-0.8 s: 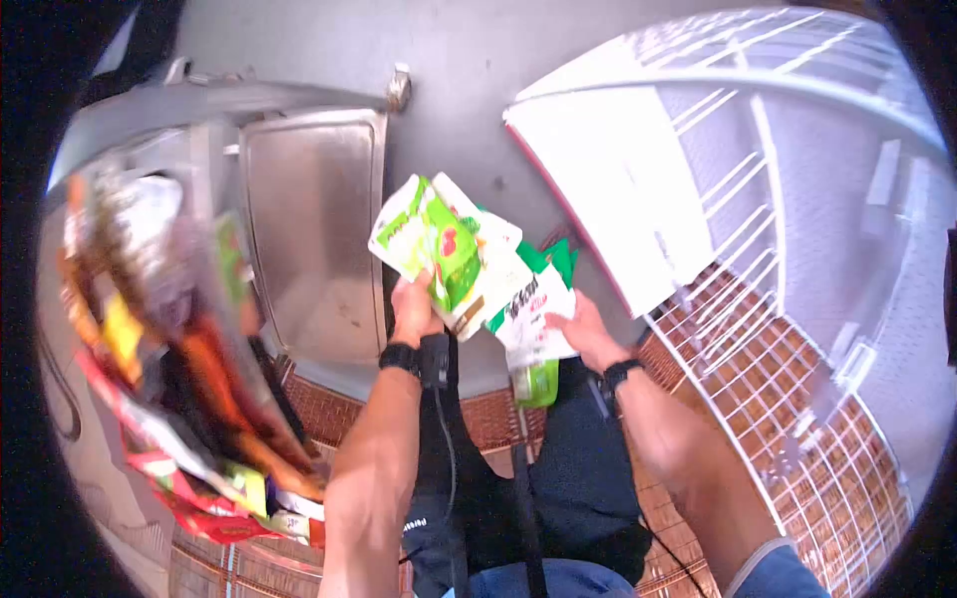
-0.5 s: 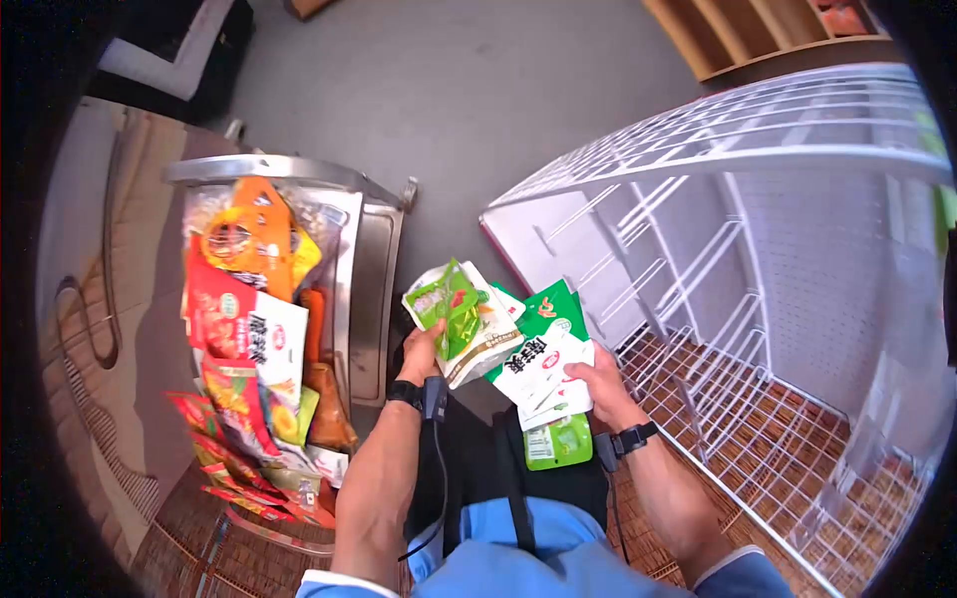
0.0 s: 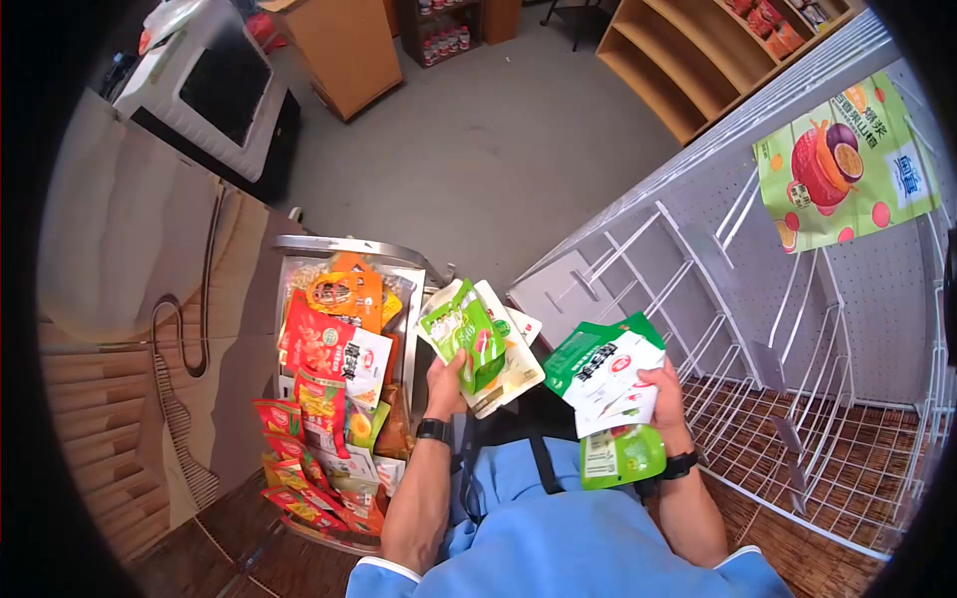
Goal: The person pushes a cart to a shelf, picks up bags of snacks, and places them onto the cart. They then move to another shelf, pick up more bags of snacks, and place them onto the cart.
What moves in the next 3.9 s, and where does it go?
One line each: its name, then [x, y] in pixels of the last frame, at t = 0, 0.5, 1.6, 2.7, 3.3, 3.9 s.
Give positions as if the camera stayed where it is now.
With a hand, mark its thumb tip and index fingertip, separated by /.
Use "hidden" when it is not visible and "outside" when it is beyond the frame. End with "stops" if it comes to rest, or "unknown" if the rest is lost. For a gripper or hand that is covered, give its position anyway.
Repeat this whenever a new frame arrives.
bunch of lime green and white snack bags: [480, 344] [429, 339] [499, 391] [484, 402] [417, 368] [434, 340]
dark green and white konjac snack bags: [606, 369] [592, 339] [581, 337] [563, 394] [588, 382] [581, 436]
light green snack pouch: [622, 450] [621, 436] [556, 487] [482, 500] [455, 446] hidden
left hand: [462, 352]/[462, 339] [408, 362]/[404, 339] [430, 373]/[466, 364] [442, 384]/[454, 371] [418, 398]/[422, 382] [416, 364]/[419, 358]
right hand: [642, 373]/[634, 341] [650, 347]/[620, 324] [576, 392]/[573, 351] [571, 418]/[556, 409] [629, 372]/[617, 369] [693, 396]/[671, 368]

